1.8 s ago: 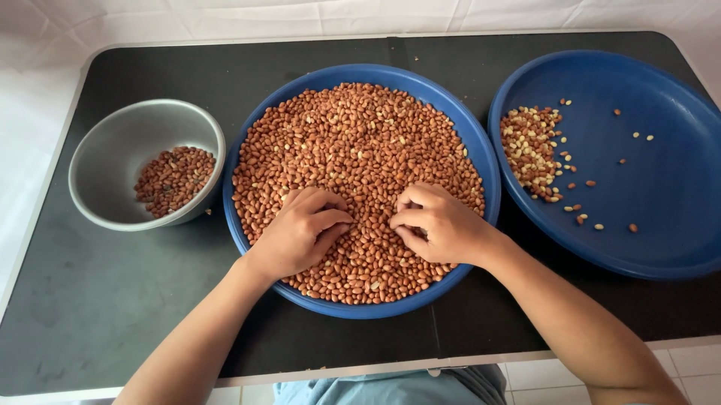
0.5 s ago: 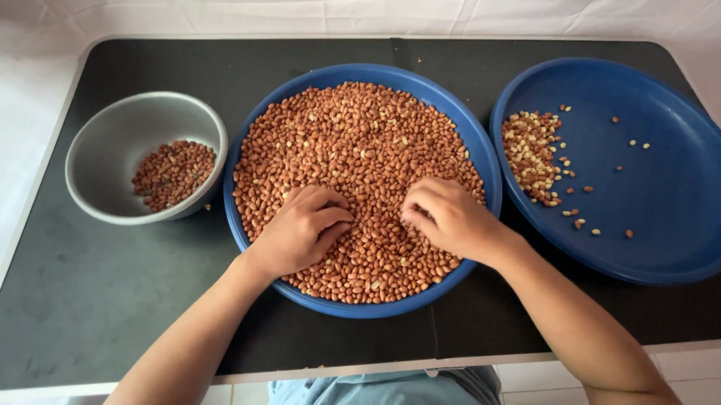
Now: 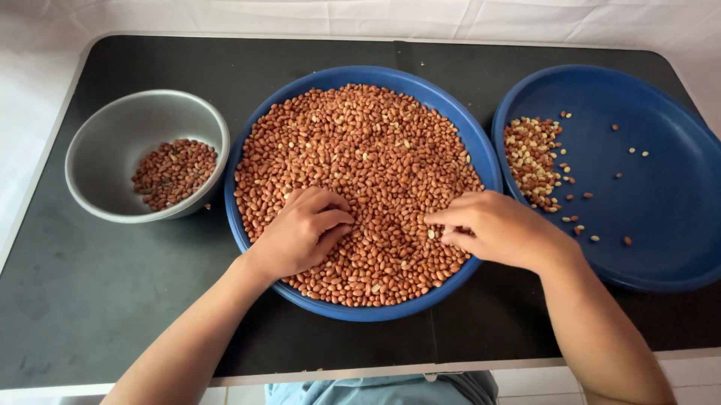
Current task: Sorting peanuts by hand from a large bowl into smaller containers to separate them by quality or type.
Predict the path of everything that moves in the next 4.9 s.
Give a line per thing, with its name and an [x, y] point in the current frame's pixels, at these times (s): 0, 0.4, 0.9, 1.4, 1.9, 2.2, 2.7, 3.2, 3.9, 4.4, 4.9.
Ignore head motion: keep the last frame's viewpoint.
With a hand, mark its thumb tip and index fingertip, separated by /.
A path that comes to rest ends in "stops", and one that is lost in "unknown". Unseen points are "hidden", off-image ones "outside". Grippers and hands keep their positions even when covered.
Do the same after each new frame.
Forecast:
left hand: [349, 228]/[350, 224] [348, 228]/[350, 223] [349, 228]/[350, 222] [349, 228]/[350, 222] [349, 229]/[349, 222] [349, 223]/[351, 215] [365, 236]/[325, 145] [316, 192]/[332, 157] [366, 198]/[337, 138] [370, 215]/[344, 147] [367, 226]/[349, 150]
right hand: [442, 236]/[426, 222] [432, 240]/[429, 237] [429, 213]/[426, 226] [426, 222]/[412, 216] [373, 285]/[388, 293] [460, 164]/[449, 162] [425, 208]/[420, 193] [415, 197]/[394, 186] [398, 209]/[385, 192] [392, 199]/[383, 195] [408, 170]/[406, 162]

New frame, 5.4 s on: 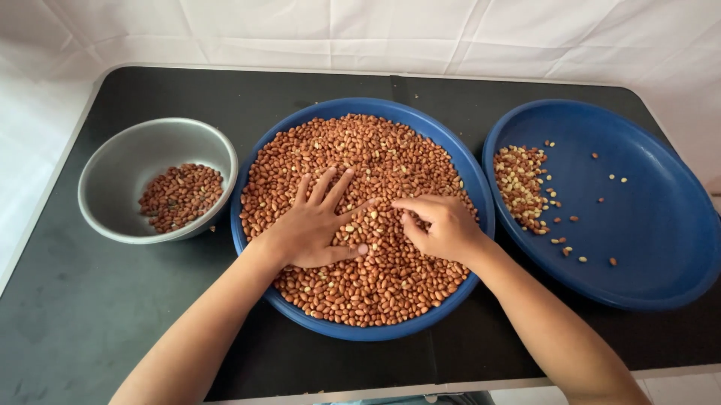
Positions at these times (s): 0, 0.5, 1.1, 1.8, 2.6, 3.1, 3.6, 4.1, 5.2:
pale peanut: [373, 214] [374, 218] [436, 187] hidden hidden hidden hidden hidden hidden
left hand: [369, 255]/[368, 205] [364, 256]/[366, 214] [344, 231]/[363, 193] [355, 223]/[350, 185] [333, 207]/[346, 177] [334, 211]/[341, 183] [328, 199]/[341, 180] stops
right hand: [405, 212]/[389, 200] [385, 228]/[374, 219] [439, 189]/[426, 190] [414, 231]/[406, 228] [421, 222]/[416, 210] [413, 226]/[409, 216] [396, 239]/[380, 224] [366, 240]/[357, 225] [419, 254]/[405, 240]

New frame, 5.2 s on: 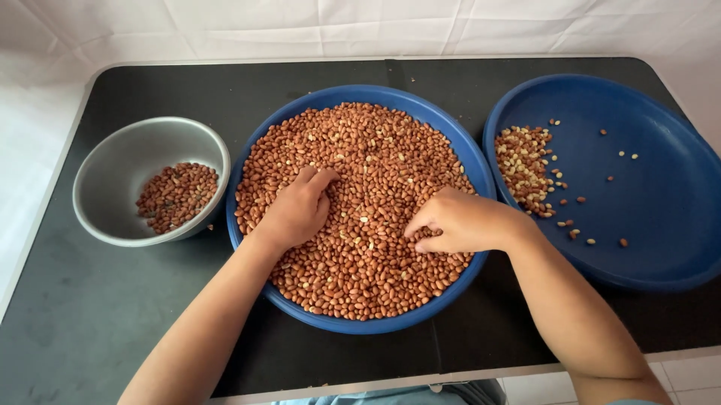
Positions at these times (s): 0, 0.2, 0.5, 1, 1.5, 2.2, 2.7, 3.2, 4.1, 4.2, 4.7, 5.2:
right hand: [418, 244]/[403, 230] [410, 243]/[399, 228] [405, 249]/[395, 236] [409, 210]/[401, 204] [418, 236]/[407, 221] [407, 243]/[405, 236] [379, 232]/[369, 221] [369, 229]/[367, 223] [404, 179]/[393, 170] [437, 153]/[427, 158] [394, 220]/[384, 209] [376, 233]/[367, 233]

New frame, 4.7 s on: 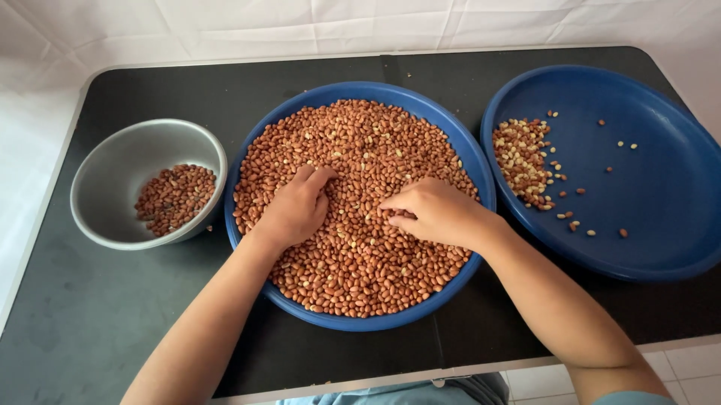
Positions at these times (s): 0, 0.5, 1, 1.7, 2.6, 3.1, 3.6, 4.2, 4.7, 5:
right hand: [392, 216]/[382, 206] [375, 230]/[365, 230] [376, 213]/[373, 215] [383, 214]/[374, 206] [385, 214]/[375, 194] [365, 247]/[356, 234] [365, 251]/[353, 242] [362, 213]/[359, 222] [434, 191]/[422, 175] [428, 198]/[420, 186]

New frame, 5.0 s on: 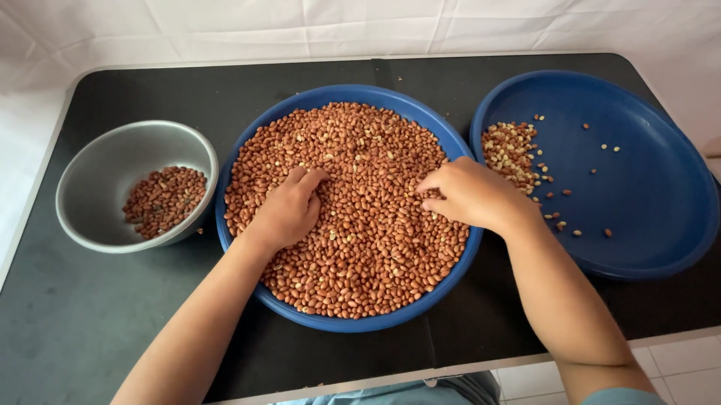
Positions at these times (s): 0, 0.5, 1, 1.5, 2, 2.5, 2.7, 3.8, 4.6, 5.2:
left hand: [315, 196]/[325, 175] [314, 197]/[325, 175] [314, 196]/[325, 175] [314, 195]/[325, 176] [316, 198]/[327, 174] [314, 196]/[325, 173] [314, 197]/[326, 175] [351, 222]/[329, 165] [315, 191]/[317, 158] [328, 178]/[323, 172]
right hand: [420, 199]/[411, 187] [408, 202]/[400, 197] [406, 209]/[400, 204] [453, 126]/[436, 130] [362, 194]/[357, 177] [429, 118]/[420, 129] [470, 82]/[476, 109] [399, 252]/[389, 154] [381, 161]/[374, 154] [391, 167]/[381, 161]

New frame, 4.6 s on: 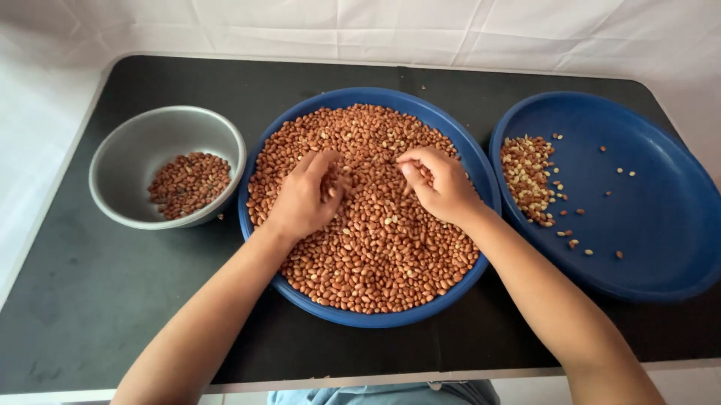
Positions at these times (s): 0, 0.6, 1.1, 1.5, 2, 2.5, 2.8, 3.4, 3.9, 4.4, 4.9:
pale peanut: [388, 222] [388, 222] [388, 222] [388, 222] [388, 222] [388, 222] [390, 222] hidden hidden hidden [313, 194]
left hand: [338, 189]/[344, 157] [354, 177]/[349, 171] [348, 237]/[356, 228] [354, 224]/[354, 217] [337, 195]/[347, 188] [376, 214]/[378, 203] [395, 228]/[396, 219] [338, 179]/[345, 192] [321, 188]/[329, 191] [339, 220]/[337, 211] [280, 162]/[332, 175]
right hand: [405, 165]/[399, 158] [413, 173]/[405, 165] [418, 178]/[412, 174] [418, 181]/[412, 176] [418, 182]/[413, 179] stops

